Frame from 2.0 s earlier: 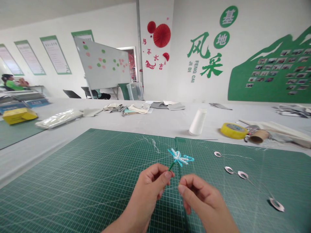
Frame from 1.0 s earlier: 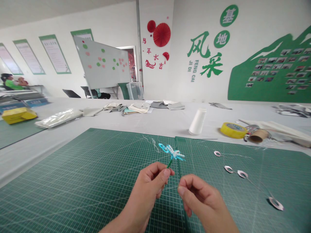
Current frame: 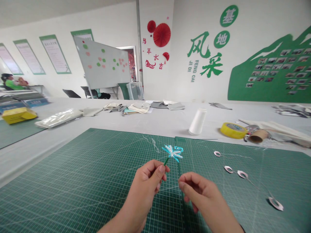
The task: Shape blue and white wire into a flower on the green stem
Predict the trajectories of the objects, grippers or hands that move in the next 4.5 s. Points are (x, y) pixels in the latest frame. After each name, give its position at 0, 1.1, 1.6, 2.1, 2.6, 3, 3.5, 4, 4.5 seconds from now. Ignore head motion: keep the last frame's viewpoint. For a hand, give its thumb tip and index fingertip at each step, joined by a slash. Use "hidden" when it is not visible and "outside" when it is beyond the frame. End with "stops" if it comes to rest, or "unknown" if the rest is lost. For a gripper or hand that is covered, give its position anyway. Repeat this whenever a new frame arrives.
blue and white wire flower on green stem: (172, 155) (182, 165) (177, 162) (177, 159) (176, 160) (177, 160) (175, 160) (173, 159) (171, 156)
left hand: (165, 165)/(168, 173) (178, 175)/(176, 180) (173, 172)/(172, 179) (171, 170)/(175, 178) (170, 168)/(173, 178) (173, 171)/(170, 177) (171, 169)/(171, 176) (169, 168)/(172, 177) (168, 166)/(173, 174)
right hand: (180, 180)/(179, 182) (178, 180)/(177, 188) (177, 182)/(177, 192) stops

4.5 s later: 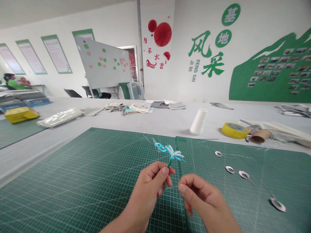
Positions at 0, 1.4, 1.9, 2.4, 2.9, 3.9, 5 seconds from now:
blue and white wire flower on green stem: (172, 156) (177, 156) (177, 155) (184, 162) (188, 188) (179, 156) (187, 189)
left hand: (169, 166)/(174, 174) (169, 167)/(170, 173) (170, 170)/(172, 172) (171, 174)/(173, 174) (173, 187)/(180, 192) (166, 168)/(167, 167) (170, 185)/(178, 193)
right hand: (178, 183)/(179, 192) (186, 174)/(179, 163) (179, 182)/(179, 192) (186, 192)/(181, 188) (182, 174)/(184, 184) (175, 173)/(178, 180) (185, 174)/(182, 182)

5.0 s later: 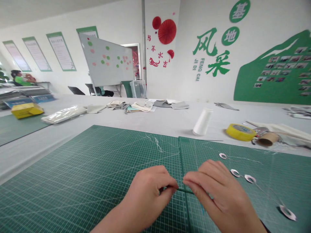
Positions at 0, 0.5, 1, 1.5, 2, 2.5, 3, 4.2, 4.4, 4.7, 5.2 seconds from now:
blue and white wire flower on green stem: (191, 192) (210, 217) (192, 167) (183, 158) (193, 175) (208, 214) (207, 192) (188, 170) (192, 174) (198, 196) (214, 221)
left hand: (173, 187)/(181, 196) (179, 201)/(187, 209) (173, 176)/(172, 177) (168, 168)/(168, 170) (170, 180)/(176, 184) (177, 199)/(187, 208) (177, 189)/(182, 192) (166, 174)/(172, 178) (170, 179)/(177, 184) (174, 186)/(180, 194) (181, 201)/(188, 208)
right hand: (190, 177)/(186, 185) (186, 175)/(191, 185) (182, 176)/(187, 184) (181, 187)/(177, 196) (191, 183)/(184, 186) (187, 178)/(189, 188) (183, 176)/(187, 185) (182, 190)/(178, 188) (187, 182)/(184, 182) (188, 174)/(187, 182) (184, 182)/(189, 192)

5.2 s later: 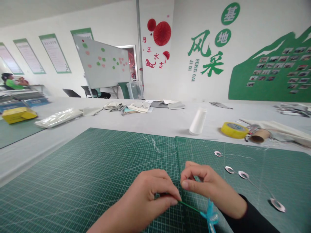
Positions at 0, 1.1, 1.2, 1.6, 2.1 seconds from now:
blue and white wire flower on green stem: (207, 216) (179, 165) (181, 168) (193, 190) (205, 221)
left hand: (176, 199)/(183, 206) (162, 172)/(167, 174) (163, 174)/(168, 176) (168, 188)/(178, 195) (176, 206)/(185, 211)
right hand: (179, 181)/(185, 190) (176, 190)/(172, 187) (178, 191)/(173, 186) (180, 177)/(178, 185) (177, 184)/(183, 193)

